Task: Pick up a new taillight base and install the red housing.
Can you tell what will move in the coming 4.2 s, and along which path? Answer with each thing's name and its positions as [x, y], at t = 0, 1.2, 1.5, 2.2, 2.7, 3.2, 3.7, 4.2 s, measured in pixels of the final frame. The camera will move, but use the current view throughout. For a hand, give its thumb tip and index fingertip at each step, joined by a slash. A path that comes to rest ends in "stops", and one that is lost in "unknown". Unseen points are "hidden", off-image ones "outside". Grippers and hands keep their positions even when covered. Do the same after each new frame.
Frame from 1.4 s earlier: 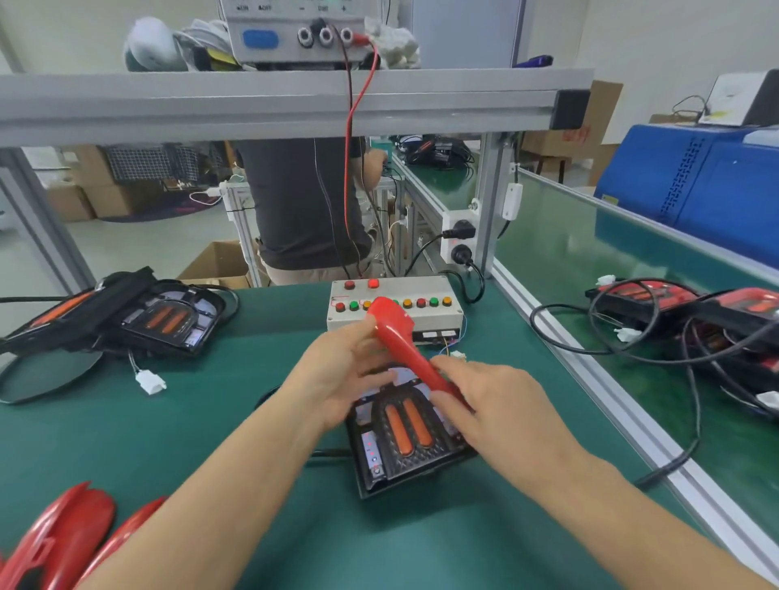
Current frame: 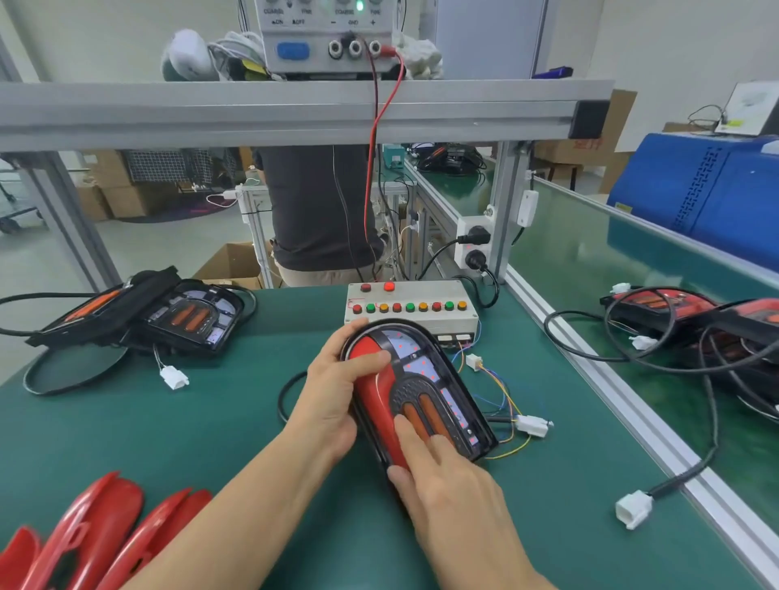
black taillight base with cable: [420, 395] [411, 405] [418, 407] [412, 419] [398, 422] [393, 425] [389, 426] [386, 429]
red curved housing piece: [376, 395] [368, 408] [375, 410] [372, 425] [366, 433] stops
red curved housing piece: [71, 529] [71, 529] [71, 529] [71, 529] [71, 529] [71, 529] [71, 529] outside
left hand: [391, 362]/[379, 320] [372, 354]/[373, 330] [383, 359]/[381, 334] [130, 445]/[139, 421] [67, 465]/[67, 459] [23, 556]/[50, 531] [104, 489]/[124, 443] [63, 556]/[158, 478]
right hand: [379, 508]/[394, 436] [394, 491]/[383, 473] [396, 484]/[397, 475] [407, 489]/[403, 479] [408, 489]/[405, 477] [406, 497]/[401, 476] [406, 497]/[401, 477] [405, 490]/[400, 478]

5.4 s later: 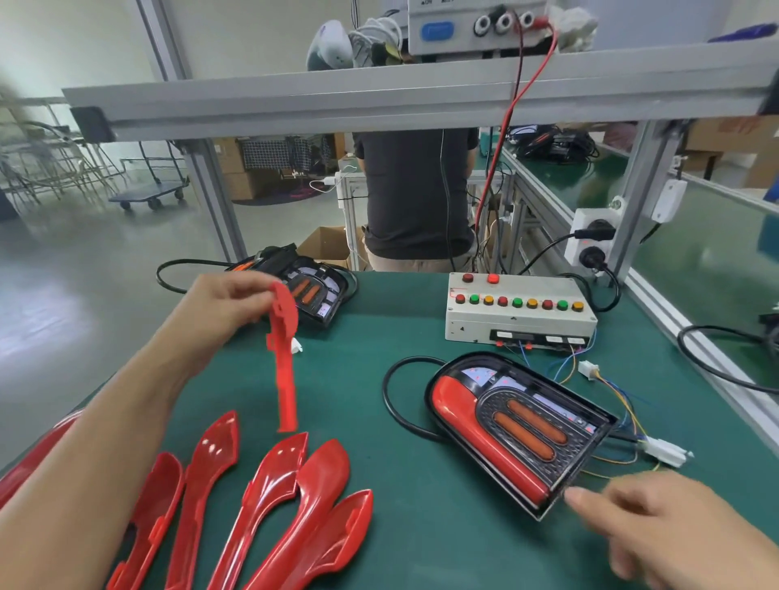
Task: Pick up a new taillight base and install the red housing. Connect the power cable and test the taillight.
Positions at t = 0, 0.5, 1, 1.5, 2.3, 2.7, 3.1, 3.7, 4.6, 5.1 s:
black taillight base with cable: [519, 423] [519, 423] [525, 425] [538, 431] [563, 430] [573, 428] [742, 404] outside [740, 414] outside
red curved housing piece: [477, 432] [477, 432] [483, 434] [480, 430] [499, 432] [506, 429] [621, 382] outside [667, 393] [711, 406]
red curved housing piece: [284, 347] [488, 321] [540, 368] [556, 383] [581, 399] [585, 402] [681, 402] outside [748, 405] [731, 389]
left hand: [275, 301]/[291, 297] [456, 289]/[461, 274] [463, 367]/[449, 383] [478, 343]/[478, 359] [524, 343]/[514, 345] [532, 344]/[526, 346] [648, 270]/[656, 274] [556, 373]/[540, 435] [465, 319]/[479, 319] [590, 357]/[602, 346]
right hand: [558, 477]/[590, 536] [502, 400]/[491, 341] [585, 390]/[563, 392] [602, 418]/[576, 403] [579, 454]/[561, 444] [569, 462]/[570, 452] [725, 441]/[564, 393] outside [735, 384]/[712, 394] [614, 318]/[607, 353]

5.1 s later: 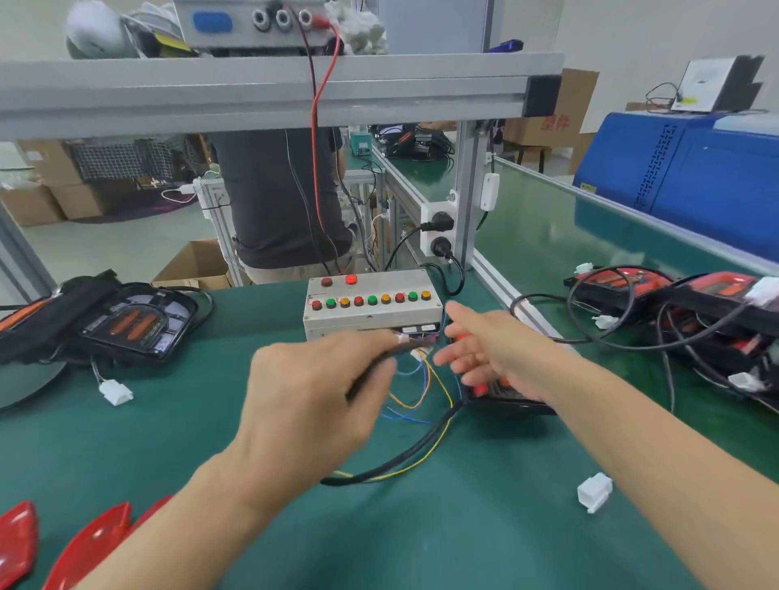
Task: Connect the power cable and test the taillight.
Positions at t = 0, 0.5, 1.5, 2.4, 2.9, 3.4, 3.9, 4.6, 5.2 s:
black taillight base with cable: [505, 397] [505, 397] [505, 397] [505, 397] [505, 397] [505, 397] [505, 397] [515, 374] [487, 391]
red curved housing piece: [480, 389] [480, 389] [480, 389] [480, 389] [480, 389] [480, 389] [480, 389] [488, 359] [445, 381]
red curved housing piece: [532, 351] [510, 340] [510, 340] [510, 340] [510, 340] [510, 340] [510, 340] [530, 350] [512, 359]
white test connector with colored wires: [419, 354] [419, 354] [416, 344] [365, 344] [332, 338] [308, 362] [318, 351] [336, 354] [332, 352]
left hand: [389, 355]/[404, 341] [379, 381]/[401, 368] [402, 357]/[413, 356] [364, 352]/[364, 362] [343, 341]/[347, 339] [307, 365]/[312, 366] [320, 367]/[325, 326] [336, 372]/[348, 347] [312, 342]/[319, 302]
right hand: [441, 305]/[443, 338] [437, 332]/[449, 333] [465, 291]/[456, 283] [389, 353]/[380, 336] [436, 385]/[440, 372] [479, 435]/[475, 407] [433, 464]/[453, 444] [524, 365]/[536, 378] [511, 396]/[494, 383]

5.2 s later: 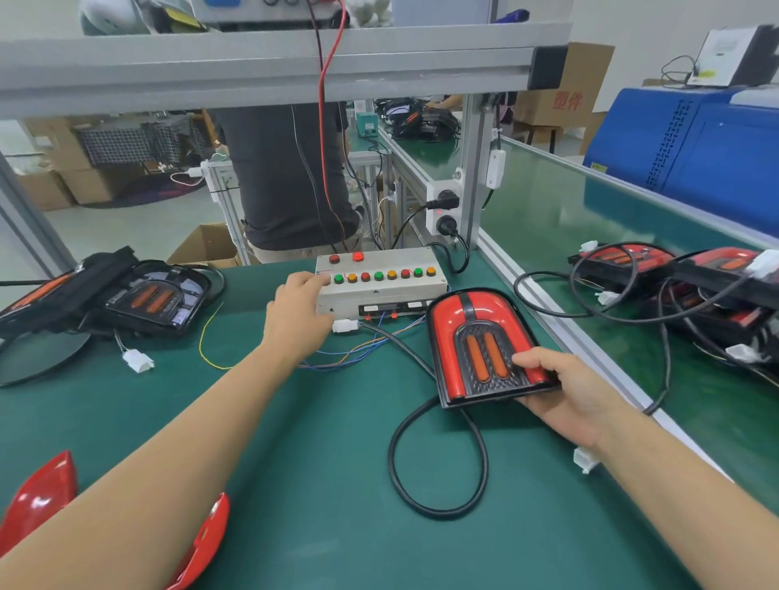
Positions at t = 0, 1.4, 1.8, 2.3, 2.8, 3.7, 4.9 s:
black taillight base with cable: [484, 348] [486, 346] [491, 343] [507, 340] [503, 341] [502, 341] [497, 345]
red curved housing piece: [447, 344] [446, 344] [451, 341] [462, 337] stops
red curved housing piece: [512, 328] [514, 333] [517, 331] [529, 329] stops
left hand: [320, 314]/[327, 277] [394, 317]/[407, 260] [404, 316]/[411, 262] [412, 314]/[416, 265] [409, 316]/[417, 266] [408, 301]/[420, 268] [318, 335]/[334, 317]
right hand: [510, 363]/[495, 352] [531, 331]/[487, 350] [533, 328]/[490, 345] [539, 329]/[502, 339] [538, 330]/[507, 337] [538, 331]/[506, 334] [528, 320]/[520, 337]

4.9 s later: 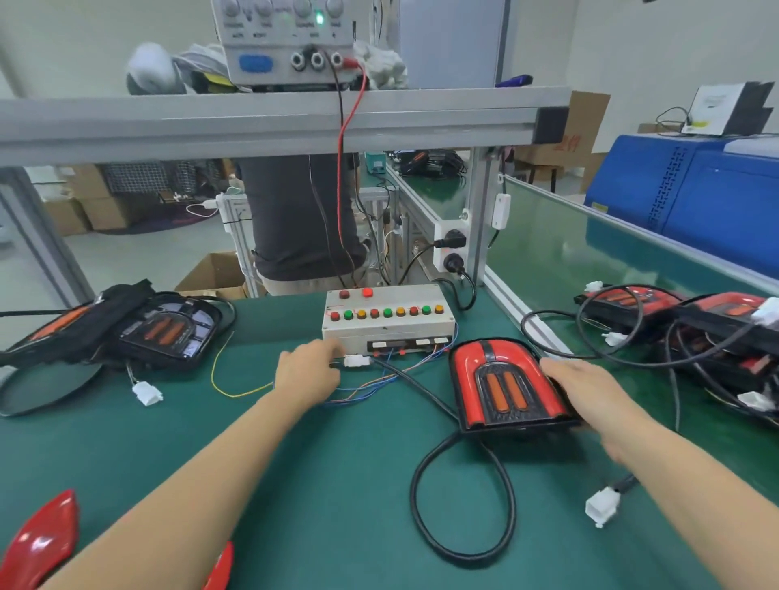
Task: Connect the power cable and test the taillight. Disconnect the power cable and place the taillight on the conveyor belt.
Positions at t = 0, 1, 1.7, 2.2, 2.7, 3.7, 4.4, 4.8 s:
black taillight base with cable: [506, 387] [521, 389] [521, 389] [514, 388] [535, 354] outside outside hidden
red curved housing piece: [469, 381] [490, 374] [490, 374] [477, 372] [499, 340] outside hidden hidden
red curved housing piece: [536, 373] [547, 383] [547, 383] [538, 369] [572, 336] outside hidden hidden
white test connector with colored wires: [351, 361] [363, 351] [353, 360] stops
left hand: [326, 370]/[342, 353] [363, 357]/[354, 352] [377, 445]/[393, 437] [514, 411]/[492, 378] [446, 369]/[451, 375] [394, 417]/[391, 399] [415, 408]/[412, 374] [393, 378]/[406, 365]
right hand: [537, 361]/[529, 379] [366, 347]/[380, 349] [572, 310]/[562, 318] [524, 371]/[529, 386] [553, 347]/[553, 343] outside [730, 303]/[744, 279] [433, 432]/[412, 408]

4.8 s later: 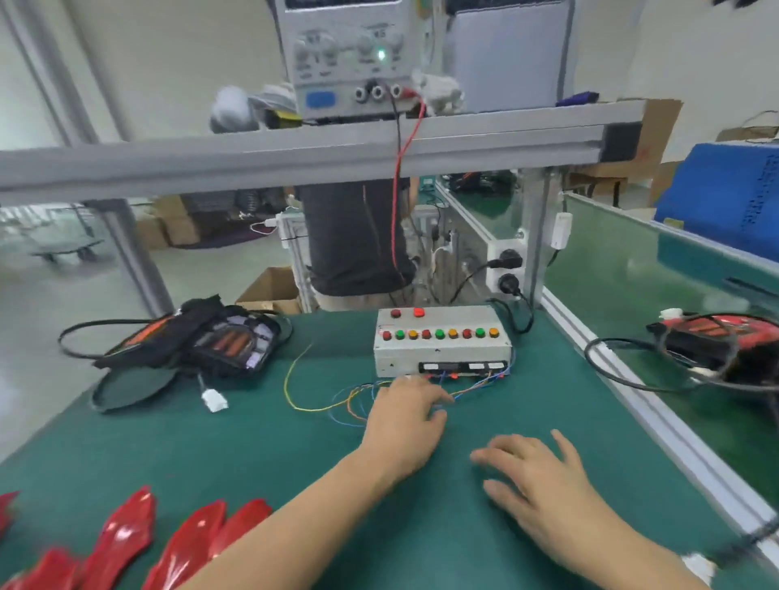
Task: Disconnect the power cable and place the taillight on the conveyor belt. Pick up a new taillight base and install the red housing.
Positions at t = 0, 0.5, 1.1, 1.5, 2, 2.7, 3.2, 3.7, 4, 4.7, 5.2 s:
black taillight base with cable: [158, 335] [158, 335] [143, 315] [183, 277] [444, 418] [489, 449] [488, 448] [487, 447] [468, 452] [488, 456] [470, 464]
red curved housing piece: [241, 526] [241, 526] [241, 526] [241, 526] [241, 526] [241, 526] [229, 583] [350, 437] [479, 386] [516, 421] [497, 421]
left hand: [437, 403]/[450, 390] [220, 341]/[191, 274] [141, 341]/[121, 332] [229, 324]/[208, 322] [434, 501]/[449, 461] [269, 551]/[253, 509] [269, 564]/[266, 484] [354, 384]/[365, 372] [449, 338]/[454, 342] [438, 401]/[437, 389] [473, 386]/[465, 391]
right hand: [479, 464]/[456, 436] [447, 463]/[451, 477] [452, 455]/[448, 473] [434, 470]/[437, 424] [478, 410]/[462, 400] [513, 430]/[499, 439] [509, 430]/[499, 437] [512, 414]/[513, 421] [456, 426]/[460, 406] [533, 448]/[532, 410] [502, 447]/[502, 399]

